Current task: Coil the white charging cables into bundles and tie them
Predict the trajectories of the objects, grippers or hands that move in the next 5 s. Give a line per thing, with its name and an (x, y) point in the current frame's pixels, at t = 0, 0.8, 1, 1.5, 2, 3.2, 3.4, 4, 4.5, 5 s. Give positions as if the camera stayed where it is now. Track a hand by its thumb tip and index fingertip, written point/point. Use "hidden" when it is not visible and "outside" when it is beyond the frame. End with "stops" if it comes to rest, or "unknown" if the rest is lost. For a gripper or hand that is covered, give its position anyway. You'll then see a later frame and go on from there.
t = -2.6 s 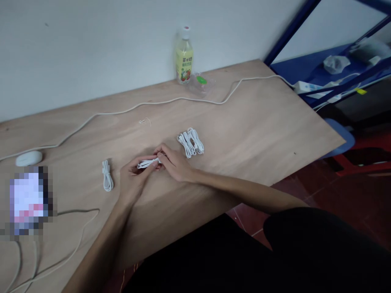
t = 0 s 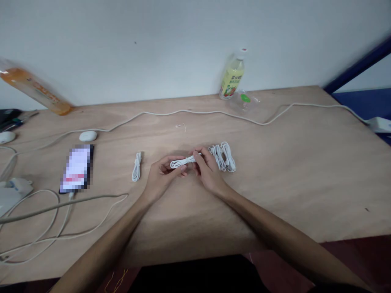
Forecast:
coiled white charging cable: (185, 161) (183, 161) (186, 159) (191, 164) (221, 155) (219, 151) (222, 156) stops
coiled white charging cable: (137, 167) (137, 167) (137, 167) (137, 167) (137, 167) (137, 167) (137, 167) (137, 167) (144, 162) (183, 161)
left hand: (189, 167)/(186, 159) (186, 163)/(184, 160) (187, 163)/(187, 166) (184, 162)/(186, 176) (185, 161)/(190, 171) (187, 163)/(190, 171) (186, 163)/(190, 172) (162, 156)/(164, 162) (147, 165)/(143, 167) (193, 169)/(181, 162)
right hand: (190, 150)/(190, 157) (184, 158)/(187, 158) (184, 157)/(184, 156) (184, 157)/(190, 163) (214, 146)/(219, 155) (217, 150)/(221, 146) (223, 144)/(225, 139) (227, 140)/(225, 142) (196, 161)/(194, 163) (182, 157)/(182, 155)

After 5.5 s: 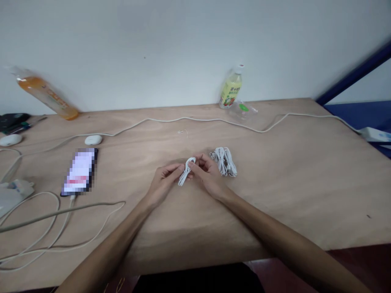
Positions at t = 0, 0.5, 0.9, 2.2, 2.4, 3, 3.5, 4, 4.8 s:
left hand: (187, 166)/(191, 167) (191, 172)/(188, 166) (189, 171)/(188, 166) (183, 178)/(192, 170) (183, 178)/(191, 170) (181, 172)/(190, 169) (181, 168)/(188, 169) stops

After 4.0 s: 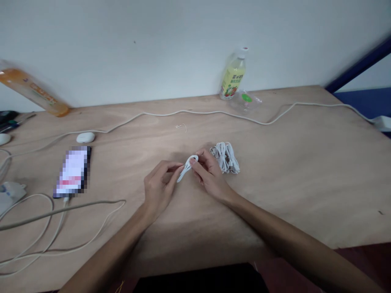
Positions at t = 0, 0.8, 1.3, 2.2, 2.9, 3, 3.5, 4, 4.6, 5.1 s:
left hand: (180, 168)/(183, 167) (181, 165)/(182, 163) (184, 166)/(185, 163) (184, 166)/(183, 164) (181, 165)/(177, 166) (176, 162)/(174, 169) (177, 165)/(179, 172) (172, 163)/(176, 163) (177, 165)/(179, 164) (177, 165)/(180, 165)
right hand: (188, 157)/(193, 164) (186, 159)/(192, 164) (187, 158)/(192, 163) (188, 158)/(192, 164) (185, 164)/(191, 167) (184, 166)/(190, 169) (184, 171)/(186, 175) (186, 167)/(187, 169) stops

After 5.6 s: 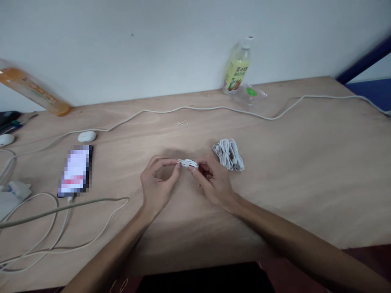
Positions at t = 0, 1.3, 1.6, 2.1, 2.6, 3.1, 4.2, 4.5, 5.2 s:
coiled white charging cable: (189, 164) (191, 167) (191, 170) (191, 168) (191, 168) (191, 170) (195, 171) stops
left hand: (178, 163)/(180, 163) (184, 167)/(187, 167) (181, 167)/(186, 168) (184, 166)/(186, 169) (185, 166)/(187, 168) (183, 168)/(186, 171) (186, 171)/(190, 172) (185, 170)/(189, 170) (184, 171)/(189, 174)
right hand: (188, 167)/(190, 169) (187, 161)/(191, 174) (185, 162)/(189, 176) (187, 162)/(192, 175) stops

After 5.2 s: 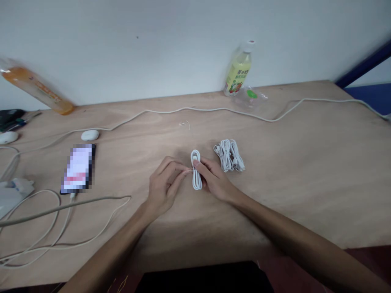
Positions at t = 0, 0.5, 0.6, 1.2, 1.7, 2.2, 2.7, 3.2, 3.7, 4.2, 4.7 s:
coiled white charging cable: (196, 170) (195, 167) (194, 166) (190, 163) (188, 164) (187, 163) (181, 161) (171, 158) (165, 167) stops
white twist tie: (192, 170) (190, 165) (190, 164) (184, 161) (181, 166) (182, 167) (187, 167) (188, 164) (188, 162) (189, 157) (185, 156)
left hand: (186, 170)/(190, 173) (180, 165)/(182, 161) (180, 164)/(180, 159) (189, 167)/(192, 175) (192, 172)/(196, 175) (191, 172)/(195, 177) (191, 168)/(186, 176) (184, 160)/(170, 179) (184, 159)/(180, 160) (190, 161)/(185, 159) (190, 162)/(186, 164)
right hand: (189, 159)/(196, 175) (192, 157)/(194, 172) (192, 156)/(192, 170) (187, 163)/(192, 166) (187, 169)/(187, 158) (188, 171)/(185, 173) (191, 167)/(184, 168) (195, 165)/(194, 167) (191, 164)/(194, 166) stops

